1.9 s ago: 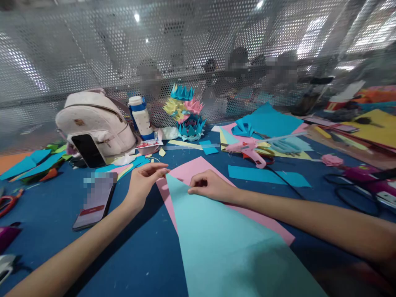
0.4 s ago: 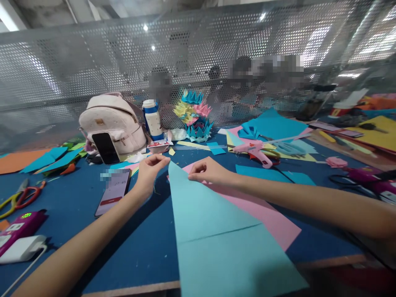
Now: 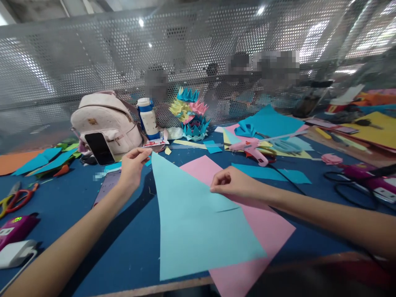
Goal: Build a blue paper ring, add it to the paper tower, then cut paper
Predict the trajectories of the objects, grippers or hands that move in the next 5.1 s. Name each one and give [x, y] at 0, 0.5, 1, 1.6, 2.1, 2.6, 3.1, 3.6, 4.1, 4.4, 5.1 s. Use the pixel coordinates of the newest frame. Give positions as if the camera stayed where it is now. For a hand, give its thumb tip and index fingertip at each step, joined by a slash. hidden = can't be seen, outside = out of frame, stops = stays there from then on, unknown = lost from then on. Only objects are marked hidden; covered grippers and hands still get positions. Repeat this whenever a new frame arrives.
light blue folded paper sheet: [195, 220] [202, 206] [206, 184] [198, 184] [203, 195] [204, 205] [204, 212] [195, 217] [187, 223] [207, 193] [222, 209]
left hand: [152, 150]/[149, 153] [148, 146]/[144, 149] [186, 186]/[183, 179] [181, 187]/[176, 189] [181, 188]/[182, 189] [182, 191]/[188, 193] [178, 194]/[186, 198] [215, 183]/[211, 181] [215, 178]/[210, 180] unknown
right hand: [210, 191]/[216, 195] [234, 189]/[241, 190] [237, 175]/[243, 178] [220, 179]/[223, 180] [226, 175]/[223, 180] [233, 176]/[228, 181] [228, 181]/[234, 179] [220, 175]/[218, 175] [218, 189]/[211, 187] [224, 168]/[221, 172] [213, 176]/[218, 184]

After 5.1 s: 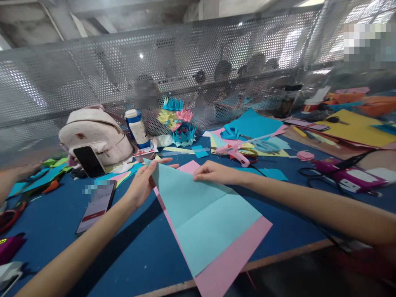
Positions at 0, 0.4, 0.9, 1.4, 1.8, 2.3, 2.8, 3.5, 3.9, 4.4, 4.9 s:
light blue folded paper sheet: [201, 210] [184, 205] [184, 200] [185, 191] [184, 192] [185, 222] [187, 222] [186, 223] [176, 226] [188, 219] [186, 220]
left hand: [158, 157]/[171, 159] [142, 146]/[154, 149] [145, 158]/[150, 158] [168, 193]/[162, 198] [164, 196]/[161, 201] [160, 198]/[168, 198] [149, 218]/[171, 208] [151, 213]/[173, 208] [205, 182]/[204, 188] [187, 186]/[180, 200] [157, 200]/[151, 218]
right hand: [192, 179]/[199, 187] [191, 181]/[201, 188] [206, 181]/[217, 187] [204, 178]/[213, 185] [207, 181]/[209, 183] [214, 181]/[210, 186] [218, 185]/[224, 186] [211, 182]/[213, 183] [205, 179]/[207, 181] [208, 174]/[211, 177] [207, 175]/[209, 178]

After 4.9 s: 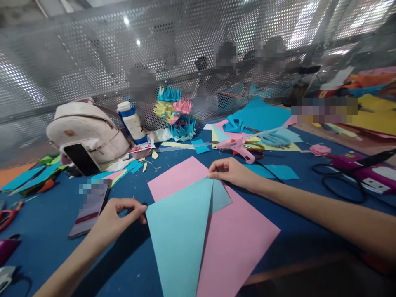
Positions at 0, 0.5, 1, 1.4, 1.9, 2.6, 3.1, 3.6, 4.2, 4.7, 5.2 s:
light blue folded paper sheet: [181, 227] [178, 224] [189, 201] [187, 196] [185, 195] [183, 225] [187, 225] [188, 228] [180, 224] [181, 195] [182, 199]
left hand: [148, 205]/[143, 224] [145, 203]/[141, 218] [154, 210]/[160, 194] [168, 195]/[162, 200] [164, 196]/[158, 204] [161, 198]/[169, 199] [166, 213]/[169, 207] [169, 216]/[168, 210] [147, 215]/[168, 202] [163, 199]/[159, 199] [161, 202]/[158, 203]
right hand: [206, 175]/[208, 177] [215, 179]/[200, 171] [210, 180]/[212, 186] [207, 182]/[213, 187] [211, 181]/[214, 183] [220, 182]/[218, 190] [224, 187]/[230, 191] [219, 188]/[220, 183] [213, 184]/[213, 187] [211, 180]/[208, 183] [217, 179]/[216, 184]

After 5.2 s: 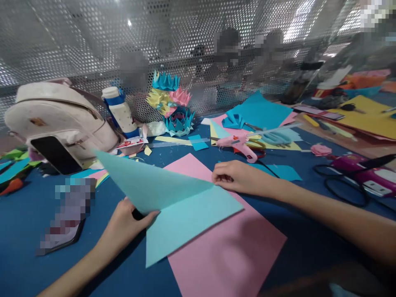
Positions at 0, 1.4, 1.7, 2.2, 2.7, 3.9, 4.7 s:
light blue folded paper sheet: [179, 204] [184, 233] [181, 249] [183, 249] [185, 247] [194, 251] [193, 243]
left hand: [155, 208]/[152, 208] [149, 221]/[167, 216] [206, 199]/[203, 193] [213, 191]/[210, 190] [207, 184]/[207, 186] [216, 181]/[210, 187] [179, 204]/[168, 216]
right hand: [219, 181]/[218, 186] [226, 189]/[226, 196] [227, 188]/[224, 195] [225, 184]/[220, 188] [217, 181]/[214, 180] [215, 180]/[220, 183] [221, 171]/[227, 175]

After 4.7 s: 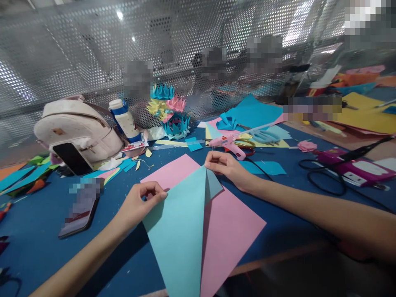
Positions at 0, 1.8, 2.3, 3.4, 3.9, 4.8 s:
light blue folded paper sheet: [179, 221] [183, 205] [179, 195] [173, 194] [174, 194] [177, 226]
right hand: [203, 164]/[211, 168] [199, 176]/[199, 181] [200, 180]/[205, 183] [199, 181]/[203, 183] [198, 181]/[201, 184] [201, 189]/[203, 186]

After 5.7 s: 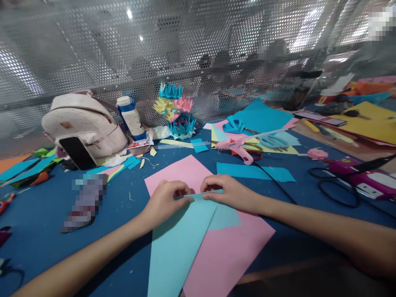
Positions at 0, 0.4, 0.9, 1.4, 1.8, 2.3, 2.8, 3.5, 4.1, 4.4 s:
light blue folded paper sheet: [181, 235] [178, 234] [181, 226] [180, 221] [172, 217] [169, 218] [171, 221] [184, 223] [176, 199] [172, 192]
left hand: [192, 198]/[193, 199] [192, 190]/[193, 195] [180, 188]/[180, 193] [158, 188]/[157, 191] [152, 185]/[152, 187] [151, 186]/[150, 189] [153, 187]/[153, 191] [166, 188]/[165, 191] [171, 182]/[170, 187] [169, 179]/[168, 175]
right hand: [202, 196]/[204, 197] [199, 193]/[204, 196] [199, 187]/[205, 190] [199, 183]/[204, 185] [196, 185]/[200, 186] [196, 183]/[190, 179] [196, 184]/[190, 181] [183, 186]/[173, 183] [180, 175]/[166, 171] [178, 175]/[167, 172]

